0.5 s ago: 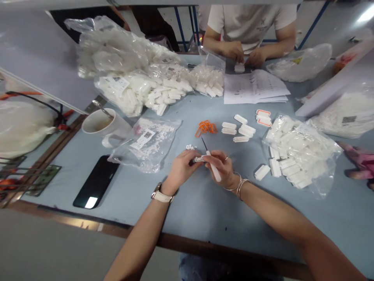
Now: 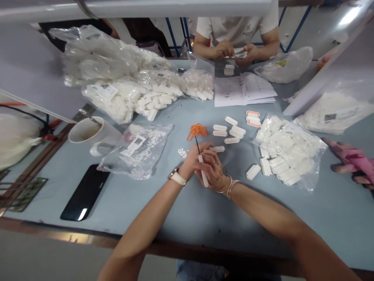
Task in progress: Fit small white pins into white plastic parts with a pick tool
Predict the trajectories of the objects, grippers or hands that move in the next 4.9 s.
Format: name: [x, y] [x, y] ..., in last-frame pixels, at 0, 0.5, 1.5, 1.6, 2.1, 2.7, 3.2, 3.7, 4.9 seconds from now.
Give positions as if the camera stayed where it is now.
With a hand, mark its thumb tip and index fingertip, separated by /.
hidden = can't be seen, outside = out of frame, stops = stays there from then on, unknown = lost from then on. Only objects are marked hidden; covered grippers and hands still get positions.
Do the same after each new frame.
white-handled pick tool: [202, 166] [184, 194] [194, 178] [201, 166] [203, 158] [203, 161] [200, 162] [202, 163] [200, 165]
white oblong plastic part: [208, 151] [222, 142] stops
white oblong plastic part: [253, 172] [253, 172] [199, 159] [193, 158] [187, 163] [190, 162] [188, 164] [189, 164] [188, 167]
right hand: [196, 171]/[190, 169] [179, 200]/[180, 194] [185, 185]/[184, 184] [193, 172]/[190, 170] [195, 166]/[194, 163] [200, 164]/[196, 165] [196, 167]/[193, 166] stops

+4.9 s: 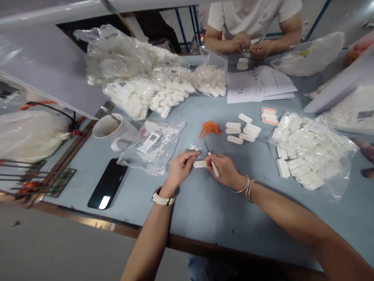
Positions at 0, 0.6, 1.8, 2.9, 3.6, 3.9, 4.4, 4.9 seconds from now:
white oblong plastic part: [200, 164] [200, 164] [202, 162] [202, 161] [202, 162] [203, 162] [203, 157] [203, 162]
left hand: [195, 157]/[199, 156] [195, 157]/[196, 159] [199, 161]/[198, 158] [201, 162]/[199, 155] [198, 161]/[198, 159] [201, 160]/[199, 161] [199, 157]/[203, 155] [194, 155]/[198, 152]

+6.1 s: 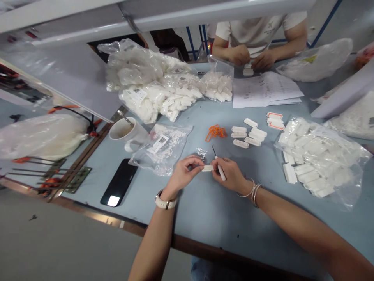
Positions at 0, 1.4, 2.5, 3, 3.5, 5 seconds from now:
left hand: [203, 166]/[203, 167] [201, 162]/[200, 157] [205, 167]/[205, 167] [206, 168]/[210, 166] [206, 167]/[208, 156] [198, 162]/[199, 164]

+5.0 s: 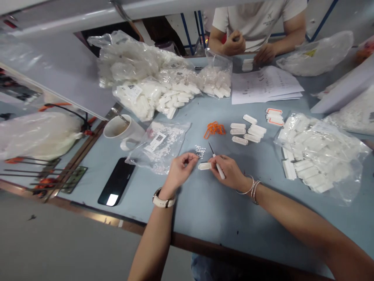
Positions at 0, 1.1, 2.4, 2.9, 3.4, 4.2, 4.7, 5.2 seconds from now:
left hand: [196, 159]/[197, 161] [205, 165]/[206, 164] [201, 160]/[202, 163] [206, 164]/[207, 166] [206, 165]/[207, 164] [196, 160]/[197, 162] [205, 164]/[206, 165] [207, 166]/[208, 168]

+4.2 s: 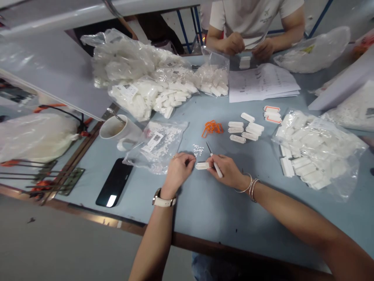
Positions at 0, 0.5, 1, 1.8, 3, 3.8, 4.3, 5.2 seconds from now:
left hand: [194, 160]/[196, 161] [204, 163]/[205, 164] [205, 165]/[206, 167] [206, 164]/[206, 164] [194, 159]/[195, 161] [204, 162]/[205, 165] [206, 162]/[208, 163] [208, 163]/[204, 161]

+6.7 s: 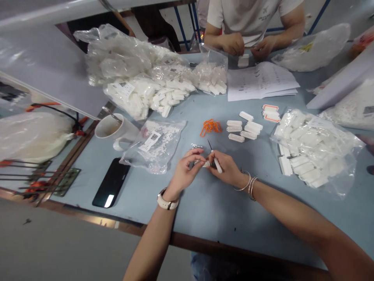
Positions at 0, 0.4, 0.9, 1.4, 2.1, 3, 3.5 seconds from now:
left hand: [204, 161]/[205, 162] [206, 161]/[208, 163] [207, 163]/[206, 161] [189, 152]/[192, 151] [191, 156]/[193, 157] [198, 160]/[197, 161] unknown

